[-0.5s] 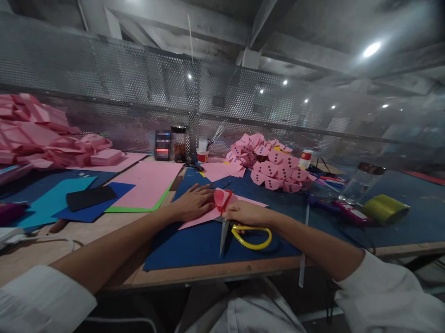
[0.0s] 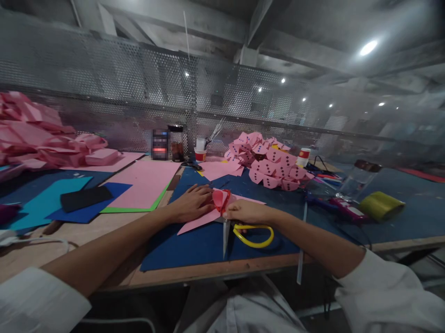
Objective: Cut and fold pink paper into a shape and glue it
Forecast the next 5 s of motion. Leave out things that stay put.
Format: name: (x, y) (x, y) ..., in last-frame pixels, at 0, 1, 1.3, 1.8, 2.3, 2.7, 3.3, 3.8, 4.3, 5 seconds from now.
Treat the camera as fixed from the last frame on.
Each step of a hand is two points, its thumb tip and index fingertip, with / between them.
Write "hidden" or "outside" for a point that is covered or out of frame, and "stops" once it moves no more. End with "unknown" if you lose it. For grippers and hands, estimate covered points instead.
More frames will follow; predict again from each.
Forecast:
left hand: (214, 206)/(217, 197) (206, 219)/(213, 195) (201, 225)/(211, 198) (199, 227)/(211, 201) (198, 228)/(213, 206) (198, 228)/(212, 206) unknown

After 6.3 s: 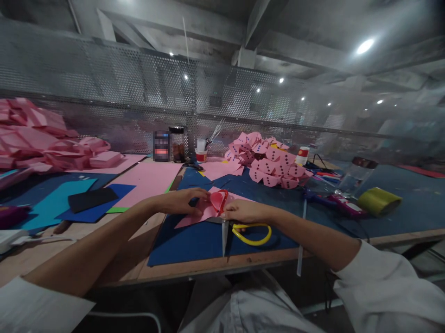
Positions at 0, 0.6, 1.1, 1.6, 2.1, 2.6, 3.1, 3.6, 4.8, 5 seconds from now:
scissors with red and yellow handles: (227, 221) (228, 220) (233, 219) (235, 219) (238, 221) (233, 222) (237, 220) stops
left hand: (202, 214)/(211, 201) (195, 220)/(210, 198) (202, 218)/(214, 204) (190, 223)/(203, 208) (207, 216)/(217, 203) (204, 220)/(217, 208) (205, 222)/(219, 207) (217, 214)/(221, 211) (218, 205)/(222, 209) (213, 211)/(219, 208)
right hand: (220, 219)/(233, 222) (222, 217)/(234, 221) (227, 216)/(240, 217) (227, 216)/(241, 217) (231, 218)/(243, 221) (224, 219)/(238, 221) (229, 216)/(243, 221) (230, 218)/(240, 222) stops

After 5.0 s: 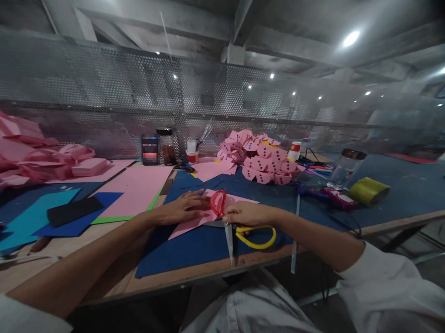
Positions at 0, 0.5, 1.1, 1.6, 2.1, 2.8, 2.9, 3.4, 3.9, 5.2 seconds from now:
scissors with red and yellow handles: (229, 225) (227, 224) (232, 223) (239, 225) (232, 226) (226, 227) (227, 227) (226, 228) (225, 230) (223, 231)
left hand: (204, 214)/(212, 210) (199, 210)/(205, 200) (190, 225)/(191, 228) (203, 226)/(211, 218) (202, 224)/(213, 216) (199, 226)/(212, 216) (200, 227)/(213, 216) (198, 227)/(212, 216) (198, 226)/(211, 217) (196, 224)/(207, 216)
right hand: (222, 222)/(235, 224) (220, 221)/(232, 224) (225, 220)/(236, 220) (232, 221)/(244, 223) (224, 223)/(237, 223) (218, 226)/(232, 227) (218, 225)/(232, 227) (220, 226)/(232, 227) (218, 227)/(231, 229) (216, 227)/(228, 229)

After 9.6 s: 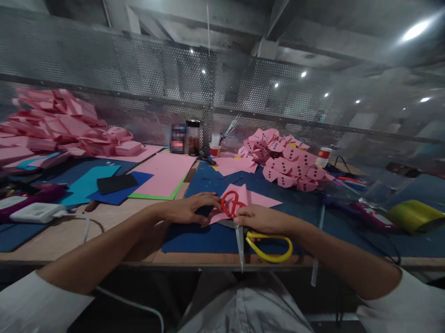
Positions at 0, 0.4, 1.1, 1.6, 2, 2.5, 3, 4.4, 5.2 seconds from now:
left hand: (209, 223)/(223, 211) (208, 223)/(222, 208) (208, 221)/(222, 207) (208, 219)/(220, 208) (211, 220)/(216, 217) (211, 218)/(216, 217) (213, 219)/(216, 217) (211, 220)/(215, 216) (209, 217)/(214, 202)
right hand: (233, 221)/(246, 227) (231, 222)/(245, 226) (229, 222)/(242, 225) (230, 223)/(243, 226) (230, 223)/(244, 227) (231, 223)/(244, 226) (230, 223)/(241, 228) (227, 224)/(239, 231) (224, 226)/(239, 230)

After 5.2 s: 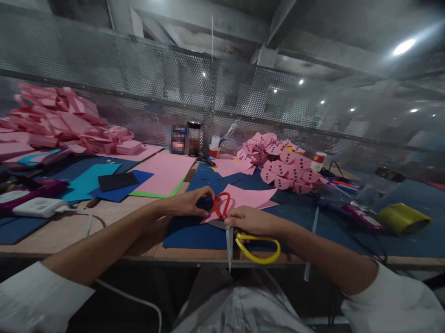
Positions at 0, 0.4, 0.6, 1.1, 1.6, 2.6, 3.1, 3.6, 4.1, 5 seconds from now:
scissors with red and yellow handles: (231, 228) (229, 227) (230, 227) (227, 227) (228, 229) (229, 230) (240, 210) (207, 161) (204, 159) (178, 171)
left hand: (208, 215)/(213, 201) (209, 216)/(213, 200) (209, 217)/(218, 192) (209, 217)/(218, 189) (210, 217)/(219, 190) (209, 217)/(219, 190) (209, 218)/(221, 196) (212, 197)/(218, 189) (206, 178)/(210, 175) (179, 175)/(181, 174)
right hand: (223, 223)/(236, 227) (222, 223)/(236, 228) (223, 223)/(236, 229) (221, 223)/(234, 228) (221, 223)/(234, 229) (222, 226)/(235, 231) (232, 203)/(242, 212) (204, 153)/(205, 161) (204, 152)/(201, 158) (266, 186)/(260, 186)

